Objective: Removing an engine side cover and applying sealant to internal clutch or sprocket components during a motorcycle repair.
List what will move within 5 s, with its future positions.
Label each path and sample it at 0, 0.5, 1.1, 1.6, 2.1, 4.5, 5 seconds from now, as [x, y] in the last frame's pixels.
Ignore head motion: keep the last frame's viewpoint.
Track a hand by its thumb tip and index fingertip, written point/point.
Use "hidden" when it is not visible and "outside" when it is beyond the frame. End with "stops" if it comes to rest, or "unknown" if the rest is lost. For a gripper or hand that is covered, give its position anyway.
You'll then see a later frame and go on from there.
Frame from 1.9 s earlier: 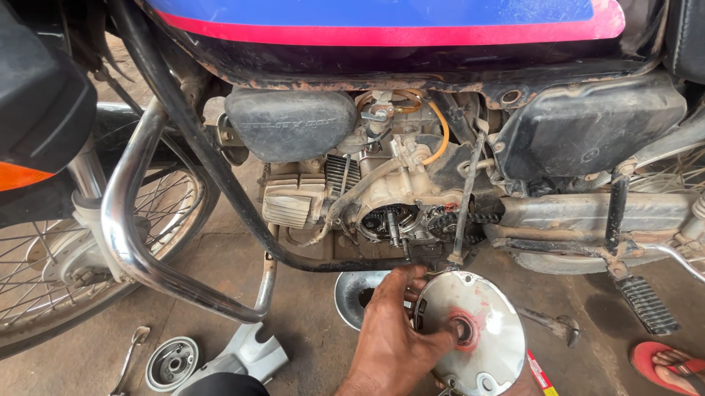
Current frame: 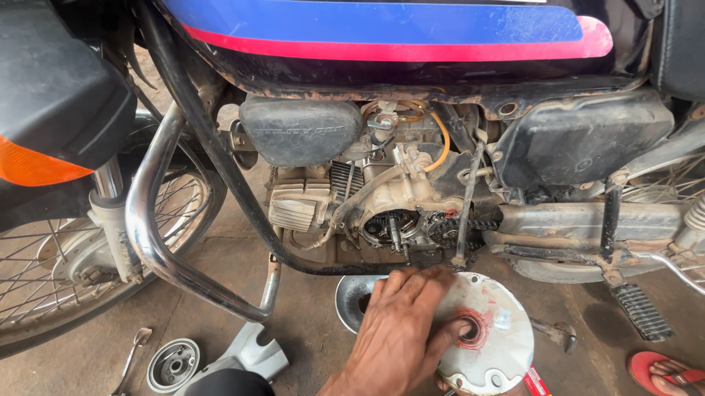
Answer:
round metal stator plate: [477, 333] [476, 329] [466, 330] [464, 323] [466, 325] [511, 337] [511, 332]
left hand: [463, 332]/[448, 272] [459, 364]/[467, 334] outside/[459, 334] [475, 391]/[453, 328] [482, 392]/[457, 330] [521, 383]/[501, 325] [524, 395]/[484, 352]

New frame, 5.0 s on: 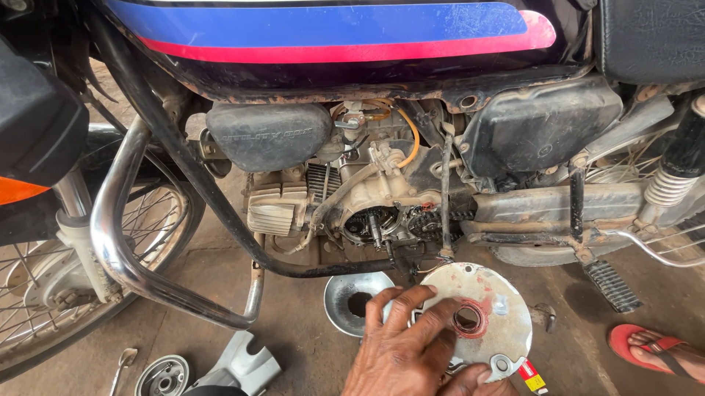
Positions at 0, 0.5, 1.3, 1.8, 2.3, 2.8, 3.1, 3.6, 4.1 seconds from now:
round metal stator plate: [474, 321] [472, 327] [399, 315] [390, 314] [389, 317] [409, 319] [455, 329] [441, 334] [417, 329]
left hand: [486, 380]/[450, 343] [450, 348]/[440, 299] [354, 293]/[386, 294] [343, 286]/[377, 282] [339, 284]/[379, 287] [402, 328]/[400, 297] [442, 359]/[434, 313] [415, 325]/[413, 310] [389, 314]/[394, 312]

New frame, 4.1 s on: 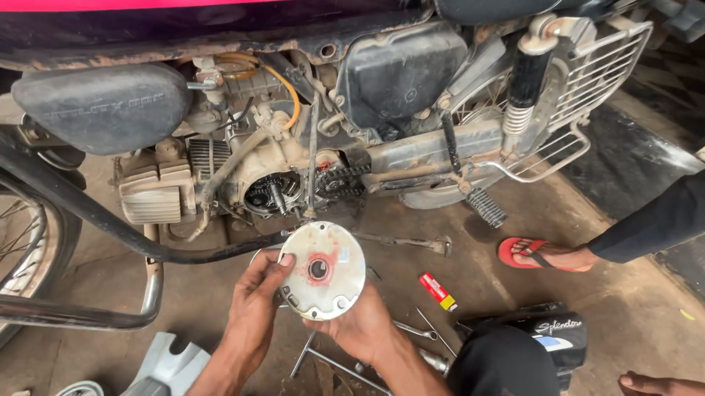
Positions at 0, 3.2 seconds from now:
round metal stator plate: [321, 271] [361, 276]
left hand: [289, 262]/[297, 260] [319, 287]/[307, 284]
right hand: [343, 265]/[312, 269] [449, 293]/[440, 292]

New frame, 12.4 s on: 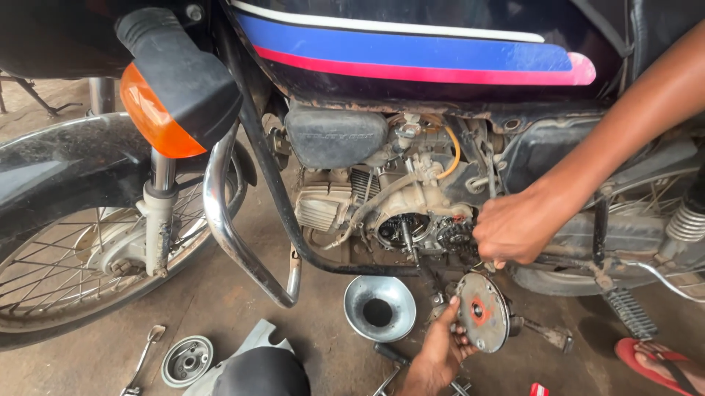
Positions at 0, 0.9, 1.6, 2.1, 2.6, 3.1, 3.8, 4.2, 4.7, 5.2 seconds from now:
round metal stator plate: [481, 312] [427, 279] [411, 274] [409, 275] [406, 272] [406, 274] [396, 268] stops
red sealant tube: hidden [502, 258] [474, 242] [466, 247] [468, 250] [461, 244] [464, 245] [451, 248] [451, 254] [447, 247]
left hand: [452, 299]/[463, 316] [404, 266]/[396, 280] [387, 263]/[382, 282] [388, 263]/[377, 296] [385, 262]/[371, 296] [384, 263]/[374, 295] [370, 258]/[367, 285] [370, 257]/[368, 284] [370, 257]/[365, 287] [371, 257]/[363, 290]

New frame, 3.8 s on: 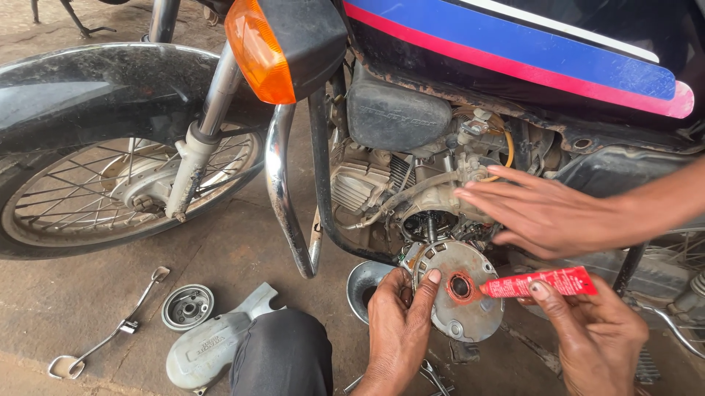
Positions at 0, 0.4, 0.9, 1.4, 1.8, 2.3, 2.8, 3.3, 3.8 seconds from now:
red sealant tube: [539, 284] [524, 283] [522, 289] [522, 281] [528, 279] [533, 284] [521, 289] [514, 289] [501, 280]
right hand: [542, 290]/[547, 273] [525, 290]/[527, 266] [528, 291]/[531, 272] [525, 285]/[527, 265] [535, 282]/[537, 267] [531, 288]/[530, 278] [523, 295]/[525, 279] [514, 298]/[519, 278] [501, 289]/[507, 266]

